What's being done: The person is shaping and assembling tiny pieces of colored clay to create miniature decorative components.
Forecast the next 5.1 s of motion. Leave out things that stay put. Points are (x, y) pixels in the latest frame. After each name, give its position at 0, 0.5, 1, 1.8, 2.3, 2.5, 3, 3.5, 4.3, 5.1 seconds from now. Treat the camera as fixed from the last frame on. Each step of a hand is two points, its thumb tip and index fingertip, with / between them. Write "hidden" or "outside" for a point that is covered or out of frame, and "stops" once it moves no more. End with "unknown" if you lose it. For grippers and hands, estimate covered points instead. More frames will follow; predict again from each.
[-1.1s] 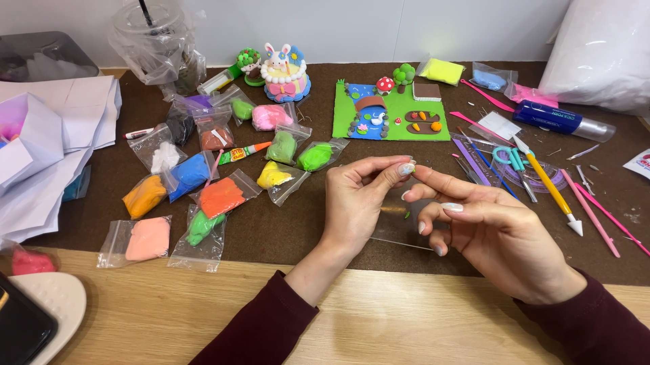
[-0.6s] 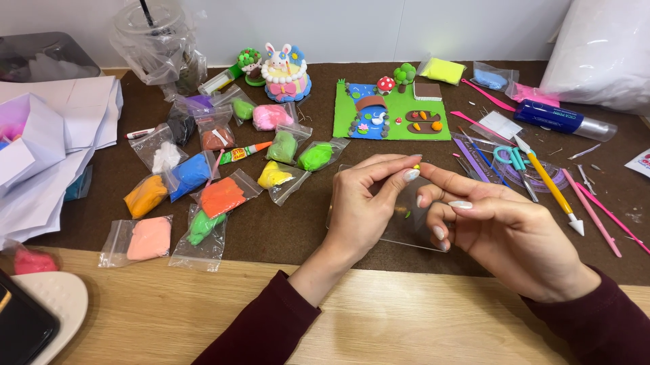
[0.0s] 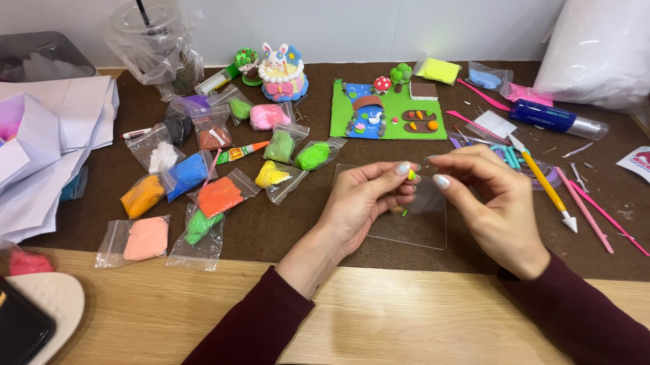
small yellow clay piece with green leaf: (411, 175) (422, 183) (419, 181) (418, 177) (389, 161) stops
left hand: (406, 170)/(415, 167) (416, 180)/(425, 182) (414, 173)/(420, 174) (414, 172)/(415, 169) (383, 158)/(388, 162) stops
right hand: (438, 178)/(431, 162) (425, 187)/(421, 172) (422, 186)/(420, 161) (423, 181)/(419, 179) (412, 232)/(396, 211) (418, 239)/(407, 215) (414, 242)/(403, 216) (430, 234)/(414, 203) (425, 229)/(407, 204) (424, 232)/(403, 208)

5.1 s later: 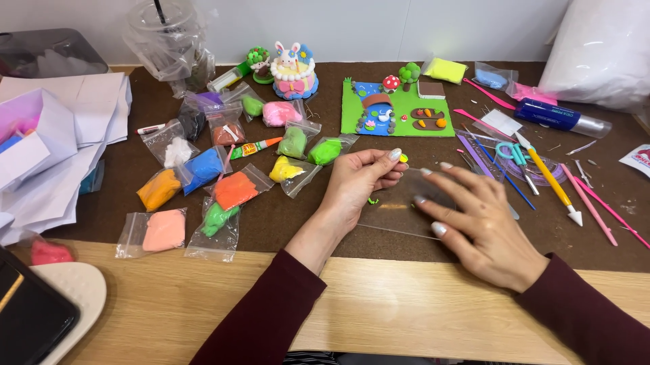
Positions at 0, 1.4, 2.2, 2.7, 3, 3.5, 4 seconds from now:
small yellow clay piece with green leaf: (403, 158) (405, 159) (404, 159) (403, 160) (409, 160) (416, 162) (401, 157)
tiny green clay piece: hidden hidden hidden hidden (448, 165) (445, 178) (411, 203)
left hand: (399, 154)/(401, 160) (400, 154)/(402, 160) (400, 154)/(403, 162) (400, 154)/(403, 162) (404, 156)/(408, 162) (410, 158)/(415, 161) (397, 153)/(400, 157)
right hand: (436, 225)/(416, 202) (426, 238)/(405, 215) (431, 237)/(409, 217) (425, 237)/(406, 215) (479, 187)/(452, 170) (454, 177)/(442, 180) (433, 226)/(416, 205)

